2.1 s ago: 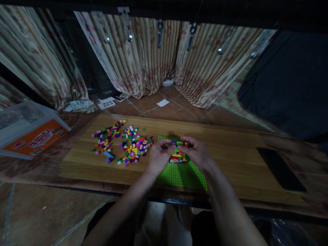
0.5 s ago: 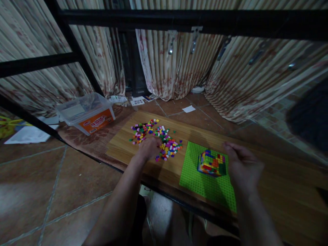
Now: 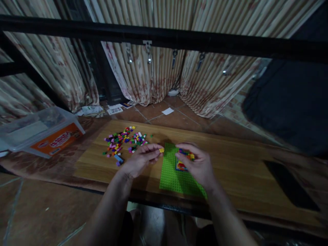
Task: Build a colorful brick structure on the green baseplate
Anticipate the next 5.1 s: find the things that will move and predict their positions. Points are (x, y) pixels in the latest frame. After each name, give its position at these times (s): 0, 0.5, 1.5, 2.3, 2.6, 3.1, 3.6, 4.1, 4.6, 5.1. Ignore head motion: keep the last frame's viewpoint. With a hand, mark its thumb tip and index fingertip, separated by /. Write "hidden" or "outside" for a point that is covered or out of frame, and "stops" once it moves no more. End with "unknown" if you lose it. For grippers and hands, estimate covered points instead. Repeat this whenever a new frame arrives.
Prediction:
small yellow brick: (161, 150) (184, 155) hidden hidden hidden hidden hidden hidden hidden hidden
left hand: (161, 152)/(162, 150) (185, 154)/(183, 159) (183, 154)/(181, 150) (185, 159)/(183, 151) (185, 160)/(182, 149) (184, 160)/(183, 150) (181, 156)/(178, 148) (142, 147)/(144, 144) (141, 157)/(146, 154) (178, 162)/(182, 161)
right hand: (178, 154)/(176, 148) (184, 159)/(179, 153) (193, 161)/(191, 159) (197, 160)/(194, 163) (195, 161)/(192, 162) (194, 157)/(195, 156) (192, 158)/(195, 157) (205, 146)/(208, 150) (201, 146)/(203, 149) (201, 144)/(202, 149)

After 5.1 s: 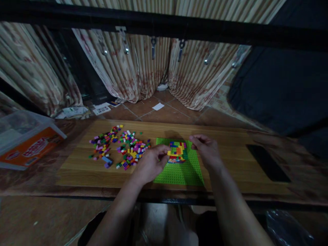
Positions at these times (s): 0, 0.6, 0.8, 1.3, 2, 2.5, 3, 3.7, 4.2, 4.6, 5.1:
small yellow brick: (169, 153) (177, 155) (178, 155) hidden hidden hidden hidden hidden hidden hidden hidden
left hand: (167, 157)/(172, 155) (178, 157)/(177, 157) (179, 157)/(176, 157) (178, 156)/(176, 157) (174, 154)/(175, 155) (176, 155)/(175, 156) (176, 156)/(175, 156) (137, 151)/(139, 150) (139, 157)/(142, 154) (143, 155)/(144, 155) (166, 153)/(168, 152)
right hand: (189, 136)/(190, 141) (186, 142)/(185, 144) (185, 143)/(184, 144) (183, 158)/(181, 153) (182, 156)/(179, 155) (184, 152)/(183, 150) (182, 152)/(183, 152) (189, 145)/(189, 148) (187, 144)/(187, 147) (186, 144)/(187, 148) (172, 152)/(170, 149)

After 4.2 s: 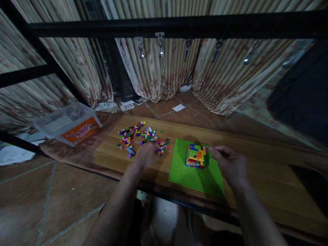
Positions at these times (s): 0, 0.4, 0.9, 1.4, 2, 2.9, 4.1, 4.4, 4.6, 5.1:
small green brick: hidden hidden (191, 150) (211, 147) (196, 157) hidden hidden hidden hidden hidden
small white brick: hidden hidden hidden (194, 151) (187, 150) (186, 152) (189, 153) (187, 153) (175, 150) hidden
left hand: (158, 153)/(160, 150) (162, 151)/(163, 152) (187, 153)/(188, 153) (193, 153)/(193, 154) (188, 151)/(188, 153) (187, 154)/(189, 154) (188, 155)/(191, 155) (186, 155)/(189, 154) (172, 152)/(178, 150) (148, 148)/(154, 146)
right hand: (210, 148)/(209, 151) (209, 148)/(209, 152) (194, 154)/(192, 150) (209, 151)/(209, 148) (198, 158)/(197, 158) (197, 156)/(197, 158) (203, 154)/(202, 154) (207, 149)/(206, 149) (208, 149)/(205, 149) (170, 157)/(166, 153)

